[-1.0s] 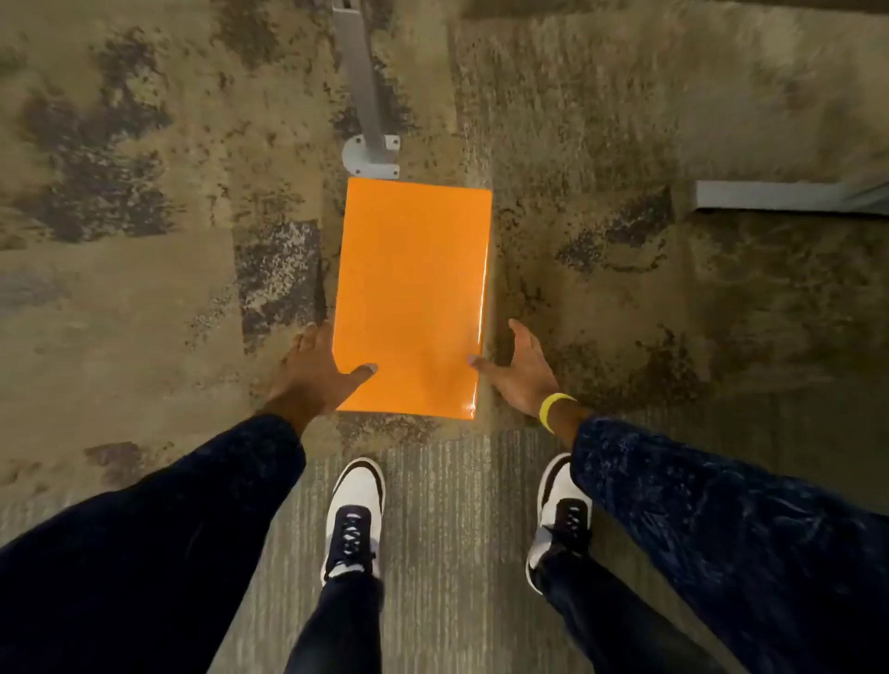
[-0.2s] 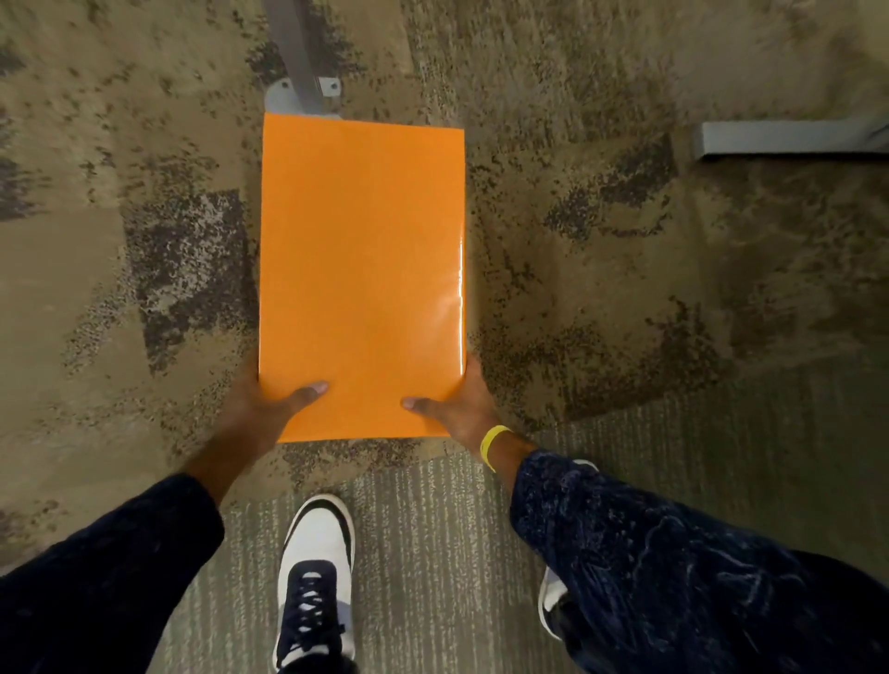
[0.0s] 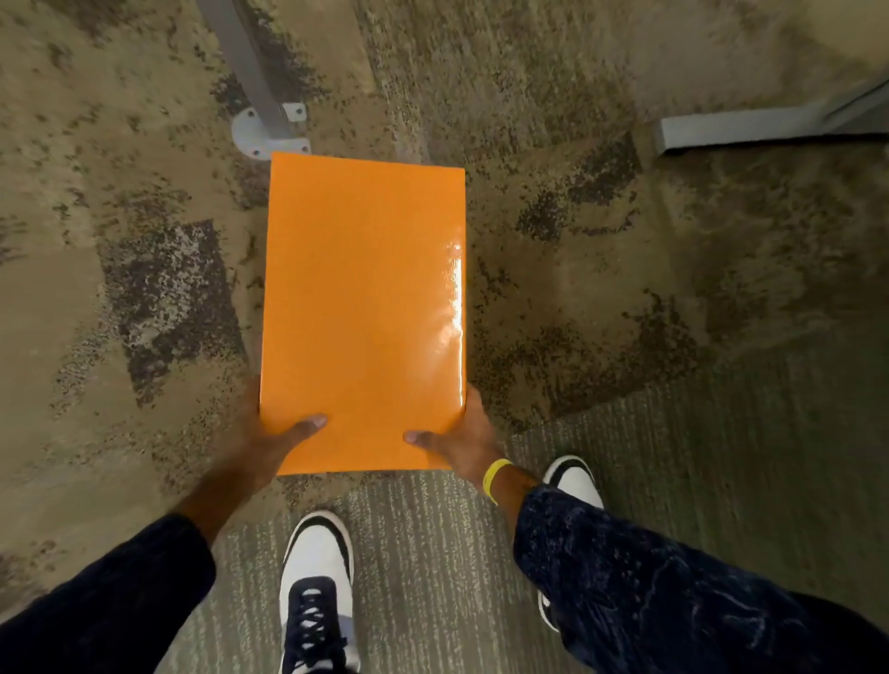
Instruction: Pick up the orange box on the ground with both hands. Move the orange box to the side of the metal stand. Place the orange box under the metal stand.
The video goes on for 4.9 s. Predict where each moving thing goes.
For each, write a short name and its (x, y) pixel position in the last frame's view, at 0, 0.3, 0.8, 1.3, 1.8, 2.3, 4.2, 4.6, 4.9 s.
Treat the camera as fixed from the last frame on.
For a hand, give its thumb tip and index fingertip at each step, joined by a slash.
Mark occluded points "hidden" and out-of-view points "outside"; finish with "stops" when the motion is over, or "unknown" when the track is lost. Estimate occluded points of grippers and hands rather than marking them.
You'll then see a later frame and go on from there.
orange box: (364, 314) (455, 319) (659, 276) (740, 248) (756, 246) (804, 239) (784, 233) (795, 214) (802, 201)
left hand: (322, 417)/(283, 373) (399, 412)/(361, 354) (595, 325)/(561, 282) (674, 274)/(656, 229) (669, 284)/(650, 241) (674, 313)/(691, 232) (687, 260)/(704, 193) unknown
right hand: (404, 439)/(448, 386) (476, 452)/(517, 409) (632, 391)/(662, 372) (713, 339)/(733, 340) (716, 346)/(749, 349) (714, 372)/(786, 351) (715, 319)/(738, 329) unknown

